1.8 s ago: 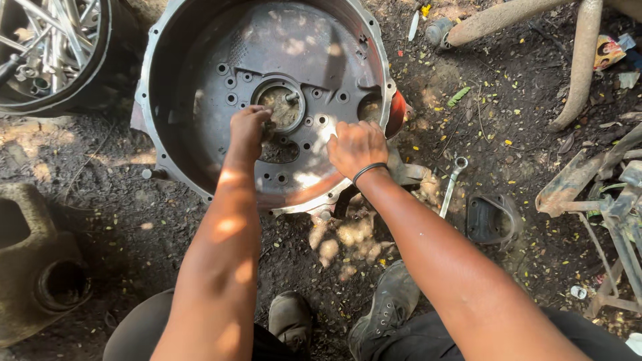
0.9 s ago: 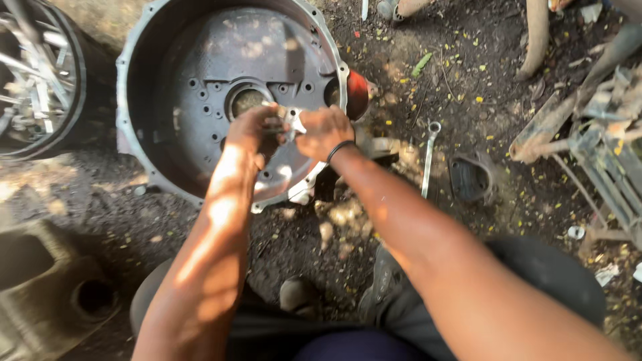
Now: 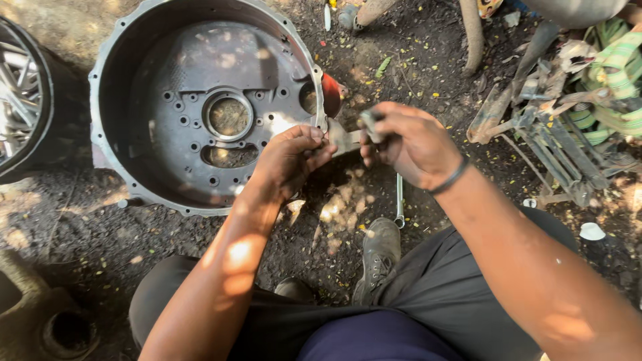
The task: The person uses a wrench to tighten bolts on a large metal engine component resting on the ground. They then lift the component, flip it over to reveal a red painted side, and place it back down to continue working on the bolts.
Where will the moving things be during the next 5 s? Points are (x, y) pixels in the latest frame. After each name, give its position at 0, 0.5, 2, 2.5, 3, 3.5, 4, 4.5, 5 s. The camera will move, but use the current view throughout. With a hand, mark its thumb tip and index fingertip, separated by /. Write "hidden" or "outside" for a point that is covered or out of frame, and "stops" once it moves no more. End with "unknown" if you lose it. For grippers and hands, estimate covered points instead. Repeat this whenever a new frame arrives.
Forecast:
large red and gray metal flywheel housing: (213, 105) (213, 105) (213, 105) (213, 105) (213, 105) (208, 117) (205, 104) (230, 128) (224, 120)
handful of metal bolts: (369, 126) (329, 153) (361, 167) (363, 177) (362, 172) (362, 166) stops
left hand: (315, 136)/(317, 135) (312, 138)/(319, 137) (311, 174)/(301, 157) (308, 169)/(301, 157) (229, 149)/(214, 137) (128, 191)/(120, 204) (138, 198)/(121, 203) (186, 239)/(182, 244) (267, 212)/(269, 214)
right hand: (373, 127)/(370, 127) (321, 167)/(329, 149) (355, 174)/(361, 167) (359, 169)/(361, 167) (315, 162)/(318, 160) (277, 188)/(289, 192) (285, 187)/(289, 188) (317, 183)/(331, 177) (314, 174)/(331, 173)

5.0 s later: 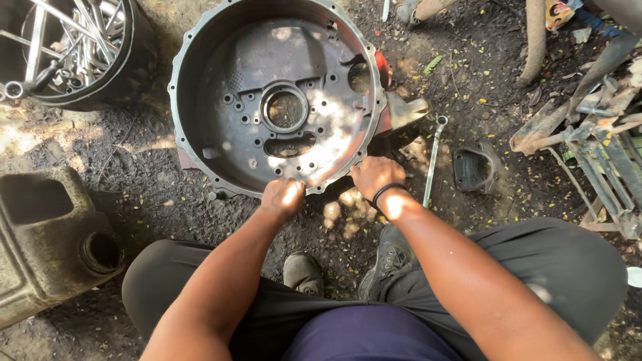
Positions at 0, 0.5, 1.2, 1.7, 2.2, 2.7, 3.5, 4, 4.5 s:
large red and gray metal flywheel housing: (279, 98) (280, 116) (278, 123) (287, 61) (248, 18) (222, 3) outside outside outside
left hand: (298, 191)/(299, 194) (304, 200)/(296, 201) (319, 212)/(300, 206) (277, 41)/(264, 47) outside outside outside outside outside
right hand: (352, 167)/(368, 170) (357, 155)/(368, 158) (372, 130)/(394, 134) outside outside outside unknown

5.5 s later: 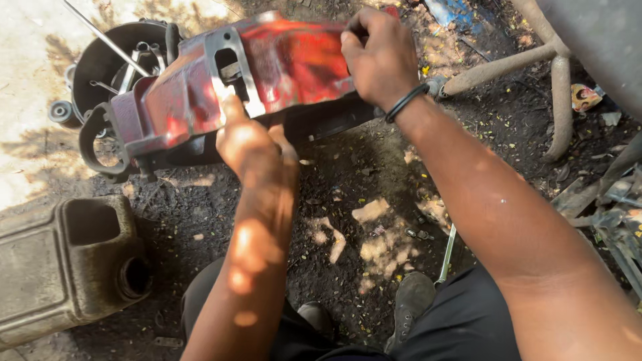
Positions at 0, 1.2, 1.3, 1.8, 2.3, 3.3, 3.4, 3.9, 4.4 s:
large red and gray metal flywheel housing: (263, 85) (259, 101) (256, 104) (256, 108) (244, 100) (282, 184) (278, 197) (294, 210) (296, 211)
left hand: (222, 96)/(242, 99) (238, 122)/(250, 113) (229, 128)/(242, 119) (232, 133)/(245, 125) (213, 105)/(222, 97) (190, 233)/(204, 204) (192, 248)/(206, 219) (232, 278)/(248, 255) (236, 271)/(247, 256)
right hand: (348, 31)/(351, 33) (378, 70)/(374, 75) (371, 76)/(369, 82) (368, 82)/(369, 90) (341, 74)/(356, 83) (374, 193)/(396, 197) (384, 182)/(408, 189) (404, 151)/(409, 167) (384, 207)/(401, 220)

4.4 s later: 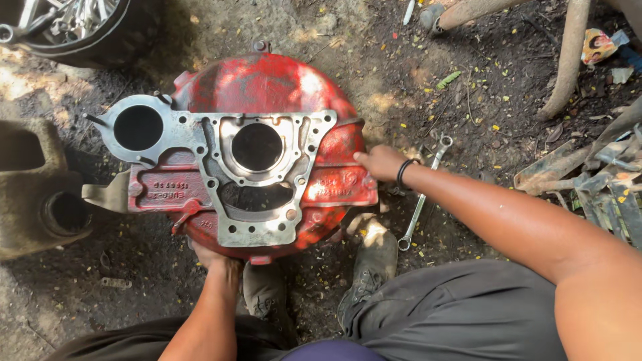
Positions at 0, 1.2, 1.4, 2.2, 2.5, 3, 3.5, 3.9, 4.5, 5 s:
large red and gray metal flywheel housing: (257, 158) (269, 95) (269, 93) (275, 86) (289, 89) stops
left hand: (193, 221)/(207, 207) (214, 143)/(233, 126) (217, 137)/(222, 129) (356, 130)/(346, 112) (375, 148)/(365, 130) (381, 144)/(370, 125) (382, 123)/(367, 99) (369, 131)/(356, 112) (360, 133)/(349, 119) (367, 136)/(355, 109)
right hand: (355, 156)/(374, 171) (372, 126)/(379, 122) (366, 127)/(372, 130) (372, 130)/(383, 119) (374, 117)/(384, 109) (435, 103)/(453, 90) (423, 133)/(433, 139) (391, 120)/(393, 129) (389, 134)/(384, 131) (390, 142)/(385, 146)

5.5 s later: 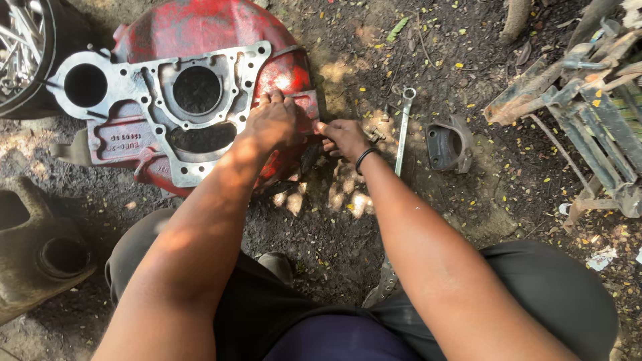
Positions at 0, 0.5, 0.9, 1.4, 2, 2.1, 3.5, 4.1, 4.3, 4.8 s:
left hand: (304, 139)/(286, 101) (299, 134)/(285, 103) (299, 132)/(283, 101) (296, 132)/(283, 102) (297, 124)/(286, 101) (297, 123)/(287, 102) (303, 129)/(289, 104) stops
right hand: (320, 126)/(323, 135) (318, 128)/(322, 134) (321, 127)/(320, 132) (319, 126)/(320, 132) (320, 126)/(321, 131) (320, 126)/(322, 131) (318, 121)/(324, 128) (316, 120)/(319, 123) stops

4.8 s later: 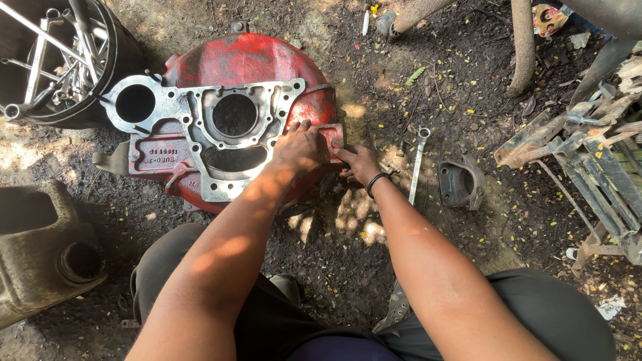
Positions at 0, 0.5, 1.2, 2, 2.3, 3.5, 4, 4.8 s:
right hand: (337, 150)/(337, 152) (337, 150)/(340, 155) (336, 149)/(341, 156) (336, 150)/(341, 156) (336, 149)/(340, 156) (337, 149)/(339, 150) (331, 149)/(341, 153) (331, 148)/(351, 141)

